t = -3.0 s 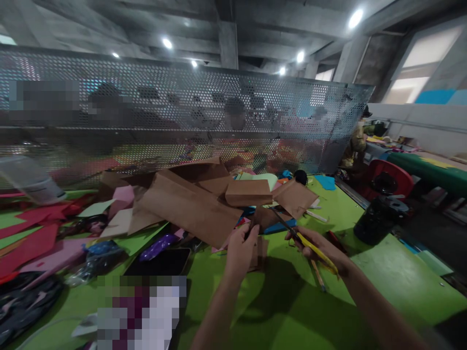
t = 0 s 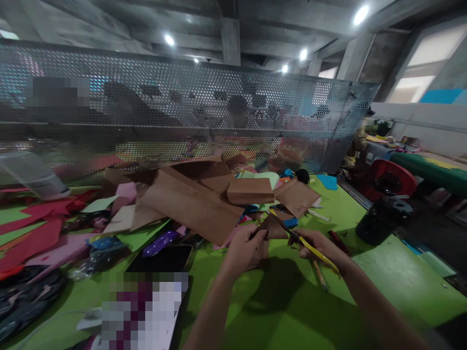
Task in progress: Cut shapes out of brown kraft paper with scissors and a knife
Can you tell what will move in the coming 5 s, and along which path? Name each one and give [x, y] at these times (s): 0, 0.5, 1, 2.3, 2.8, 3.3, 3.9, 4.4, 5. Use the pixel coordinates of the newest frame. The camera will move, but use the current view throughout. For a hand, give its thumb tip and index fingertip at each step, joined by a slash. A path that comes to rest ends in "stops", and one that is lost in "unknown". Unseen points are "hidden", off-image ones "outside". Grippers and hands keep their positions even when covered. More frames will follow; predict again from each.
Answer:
yellow-handled scissors: [299, 239] [307, 229] [310, 225] [299, 232] [291, 244] [291, 245] [291, 244] [292, 243] [295, 243]
small brown kraft paper piece: [274, 227] [271, 223] [285, 233] [265, 229] [262, 228] [264, 229] [265, 230] [264, 229] [261, 229]
left hand: [267, 231]/[262, 242] [267, 227]/[259, 241] [277, 233]/[280, 250] [264, 225]/[265, 228] [257, 225]/[258, 225] stops
right hand: [299, 256]/[291, 247] [296, 236]/[295, 228] [296, 236]/[298, 222] [289, 243]/[286, 230] [287, 253]/[277, 241] [288, 252]/[275, 239] [289, 251]/[275, 241] [288, 251]/[282, 248] [290, 253]/[285, 247]

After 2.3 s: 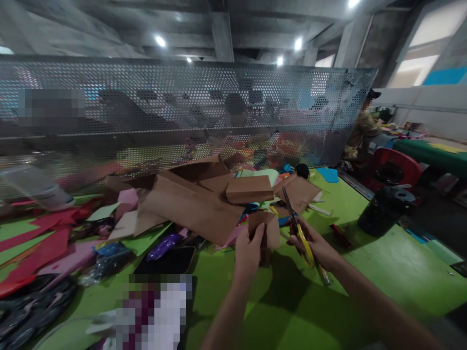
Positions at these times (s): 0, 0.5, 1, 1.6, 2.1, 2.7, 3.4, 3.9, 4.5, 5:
yellow-handled scissors: [298, 228] [290, 241] [291, 242] [291, 241] [292, 239] [294, 240] [295, 241] [298, 236] [291, 239] [292, 239]
left hand: [263, 223]/[264, 226] [256, 224]/[257, 223] [257, 224]/[258, 224] [258, 224]/[259, 224] [258, 223]/[260, 223] [257, 224]/[258, 224] [256, 223]/[259, 219] stops
right hand: [288, 240]/[286, 227] [287, 250]/[277, 238] [287, 250]/[275, 236] [288, 248]/[276, 239] [287, 249]/[282, 245] [289, 251]/[285, 244] [290, 254]/[287, 246] [290, 244]/[282, 231] [285, 247]/[277, 238] [286, 246]/[281, 243]

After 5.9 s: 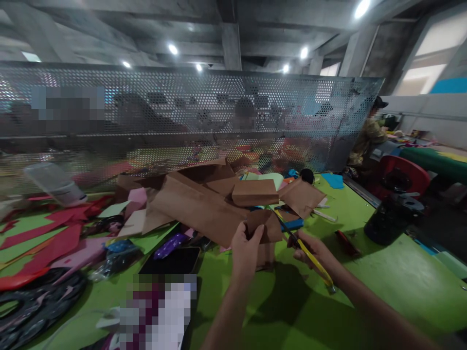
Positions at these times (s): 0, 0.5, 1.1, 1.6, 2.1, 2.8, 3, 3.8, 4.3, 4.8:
yellow-handled scissors: [298, 243] [299, 244] [300, 242] [301, 243] [302, 242] [315, 223] [314, 221] [332, 226] stops
small brown kraft paper piece: [265, 227] [262, 227] [265, 228] [265, 229] [264, 229] [269, 226] [273, 227] [289, 237] [292, 233] [295, 232]
left hand: [262, 225]/[260, 220] [259, 223]/[259, 219] [264, 226]/[264, 226] [263, 225]/[262, 225] [263, 226]/[262, 223] [269, 227]/[268, 225] [274, 230]/[273, 230] unknown
right hand: [291, 252]/[291, 250] [293, 254]/[292, 249] [295, 254]/[297, 250] [294, 254]/[295, 250] [292, 255]/[297, 249] [326, 227]/[319, 217] [319, 222]/[312, 213] [298, 233]/[302, 238] [299, 232]/[303, 238] [300, 231]/[307, 237]

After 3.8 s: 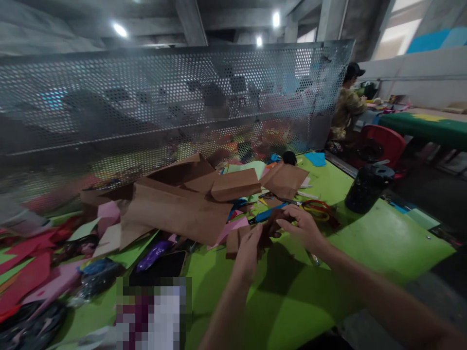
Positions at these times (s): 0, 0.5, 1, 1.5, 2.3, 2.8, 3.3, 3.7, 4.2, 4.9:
right hand: [278, 220]/[283, 224] [279, 219]/[284, 223] [281, 218]/[288, 222] [281, 218]/[288, 222] [280, 222]/[287, 222] [279, 223]/[281, 210] [278, 224]/[278, 210] [281, 226]/[274, 212] [278, 225]/[273, 212] [273, 232]/[280, 224]

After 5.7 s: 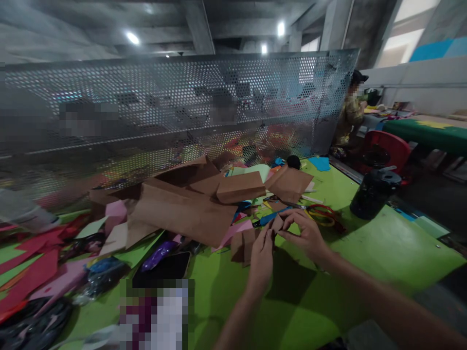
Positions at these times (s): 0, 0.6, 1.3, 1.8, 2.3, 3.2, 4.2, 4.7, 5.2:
small brown kraft paper piece: [277, 225] [280, 224] [283, 225] [284, 223] [284, 218] [287, 220] [286, 226] [283, 225] [281, 233]
left hand: [270, 231]/[273, 222] [278, 232]/[280, 221] [280, 234]/[283, 222] [274, 231]/[279, 244] [270, 228]/[272, 234] [275, 235]/[276, 243] [279, 234]/[271, 246] [273, 236]/[272, 246] [275, 241]/[279, 244]
right hand: [280, 231]/[286, 232] [284, 229]/[291, 230] [286, 224]/[293, 224] [286, 222]/[295, 216] [292, 216]/[301, 211] [293, 216]/[300, 210] [290, 223]/[293, 218] [289, 223]/[293, 219] [286, 228]/[288, 225]

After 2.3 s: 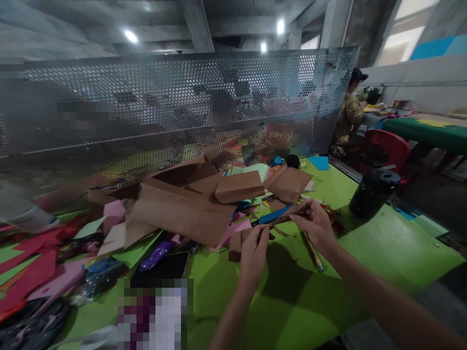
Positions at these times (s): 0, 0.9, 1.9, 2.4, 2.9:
small brown kraft paper piece: [282, 218] [285, 220] [284, 225] [282, 225] [279, 232]
left hand: [268, 228]/[270, 233] [273, 234]/[274, 242] [277, 234]/[269, 245] [271, 236]/[270, 246] [273, 241]/[278, 243]
right hand: [290, 215]/[299, 210] [291, 215]/[298, 210] [289, 222]/[292, 218] [288, 223]/[291, 219] [284, 227]/[286, 225]

